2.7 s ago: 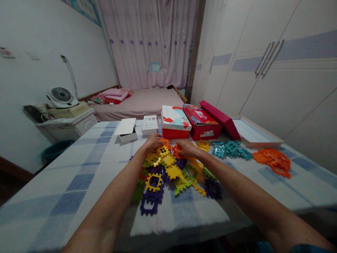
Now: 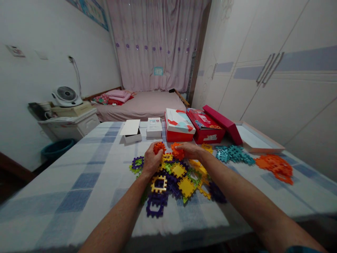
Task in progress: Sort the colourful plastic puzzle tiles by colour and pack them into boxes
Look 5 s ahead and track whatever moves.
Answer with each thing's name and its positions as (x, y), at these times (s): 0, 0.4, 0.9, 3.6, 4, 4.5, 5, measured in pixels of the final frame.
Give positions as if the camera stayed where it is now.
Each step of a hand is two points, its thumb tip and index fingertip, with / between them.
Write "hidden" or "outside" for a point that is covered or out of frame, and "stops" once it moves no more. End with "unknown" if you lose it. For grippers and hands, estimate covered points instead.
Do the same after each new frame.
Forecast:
bunch of orange tiles: (177, 150) (179, 149) (169, 147) hidden hidden hidden hidden
orange tile: hidden hidden hidden hidden (148, 162) (148, 162) (243, 164)
left hand: (161, 150)/(161, 143) (161, 150)/(161, 143) (157, 143)/(159, 140) (152, 170)/(151, 164) (148, 158)/(143, 154) (144, 159)/(140, 154) (171, 157)/(168, 152)
right hand: (173, 150)/(173, 151) (176, 148)/(177, 148) (168, 146)/(169, 142) unknown

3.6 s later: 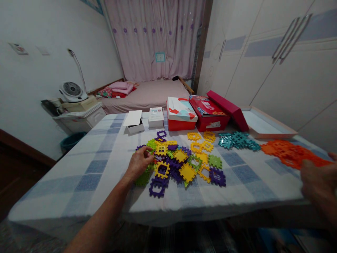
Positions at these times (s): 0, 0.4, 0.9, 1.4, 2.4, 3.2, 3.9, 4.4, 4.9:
orange tile: hidden (149, 150) (149, 150) (245, 150) hidden hidden hidden hidden hidden
left hand: (154, 157)/(154, 152) (148, 146)/(145, 143) (144, 146)/(142, 142) (170, 144)/(168, 140) (150, 140)/(149, 140) (150, 141)/(151, 140) stops

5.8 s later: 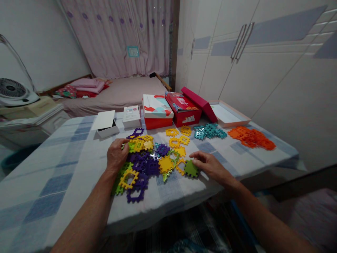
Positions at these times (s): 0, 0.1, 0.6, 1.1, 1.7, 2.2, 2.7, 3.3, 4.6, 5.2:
solid green tile: (191, 169) (190, 169) (188, 163) (175, 158) (207, 145) (216, 148) (227, 152) stops
yellow frame tile: (129, 179) (129, 179) (129, 179) (129, 179) (129, 179) (129, 179) (131, 178) (133, 177) (116, 173) (111, 173)
purple window tile: (193, 169) (193, 169) (193, 169) (193, 169) (193, 169) (193, 169) (188, 165) (162, 149) hidden hidden
left hand: (127, 144)/(130, 142) (127, 144)/(130, 142) (127, 144)/(130, 142) (128, 144)/(131, 142) (127, 144)/(130, 142) (128, 143)/(131, 141) (161, 169)/(168, 157) (137, 163)/(141, 156) (106, 180)/(106, 174) (119, 187)/(115, 178)
right hand: (193, 160)/(190, 157) (192, 161)/(190, 159) (190, 154)/(188, 152) (174, 162)/(172, 149) (209, 143)/(206, 138) (211, 154)/(211, 145) (185, 170)/(182, 156) (161, 154)/(159, 143) (170, 140)/(168, 142) (170, 173)/(166, 169)

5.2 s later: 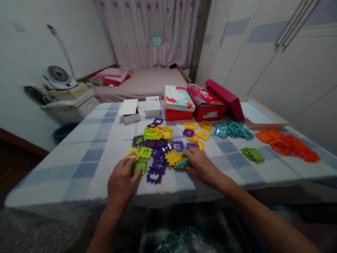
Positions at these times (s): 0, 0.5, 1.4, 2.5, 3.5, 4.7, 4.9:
teal and green tiles: (182, 163) (196, 147) (246, 152) hidden hidden hidden hidden
bunch of green tiles: hidden hidden hidden hidden (169, 136) (179, 131) (178, 132)
bunch of green tiles: (140, 167) (140, 167) (142, 168) (141, 155) (145, 153) (147, 151) (147, 150)
left hand: (140, 167)/(137, 159) (139, 164)/(140, 156) (145, 173)/(142, 160) (139, 164)/(136, 155) (146, 156)/(146, 152) (150, 154)/(145, 147) (150, 153)/(146, 143)
right hand: (187, 164)/(183, 160) (198, 151)/(197, 150) (246, 152)/(248, 147) (209, 133)/(206, 129) (185, 129)/(184, 126) (182, 126)/(177, 124) (179, 132)/(177, 129)

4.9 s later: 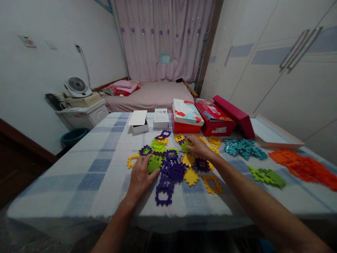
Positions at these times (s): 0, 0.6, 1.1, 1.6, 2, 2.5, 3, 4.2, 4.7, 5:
bunch of green tiles: (186, 146) (187, 145) (185, 147) (176, 148) (174, 148) (173, 149) (170, 153) (169, 154) (191, 142) (249, 166)
bunch of green tiles: (155, 164) (151, 163) (170, 154) (154, 152) (154, 154) stops
left hand: (157, 168)/(153, 156) (156, 164)/(151, 157) (174, 156)/(172, 150) (157, 154)/(155, 149) (154, 152)/(154, 149) (155, 154)/(155, 152) (155, 154)/(154, 152) (152, 154)/(152, 154) (151, 155)/(149, 156) (152, 156)/(148, 156)
right hand: (187, 146)/(185, 143) (189, 143)/(189, 144) (186, 148)/(186, 145) (178, 148)/(174, 141) (174, 149)/(175, 145) (175, 150)/(175, 147) (171, 154)/(173, 152) (171, 156)/(171, 149) (191, 146)/(191, 136) (246, 163)/(242, 152)

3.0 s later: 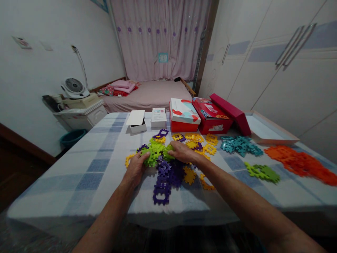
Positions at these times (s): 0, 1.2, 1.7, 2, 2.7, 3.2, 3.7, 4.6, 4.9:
bunch of green tiles: (167, 152) (167, 152) (187, 141) (244, 162) (259, 172) (259, 172) hidden hidden hidden
bunch of green tiles: (153, 155) (152, 155) (151, 153) (152, 154) (168, 159) (220, 175) (252, 172) stops
left hand: (152, 152)/(152, 151) (150, 153)/(149, 153) (149, 154)/(146, 155) (150, 155)/(146, 155) (170, 159)/(167, 154) (208, 179)/(203, 166) (186, 177)/(186, 175) (160, 146)/(158, 141) (164, 146)/(161, 145)
right hand: (169, 152)/(171, 151) (168, 154)/(168, 148) (188, 144)/(187, 135) (241, 160)/(238, 149) (234, 171)/(230, 161) (231, 177)/(226, 168) (270, 180)/(273, 169) (275, 182)/(286, 167) (240, 174)/(239, 162)

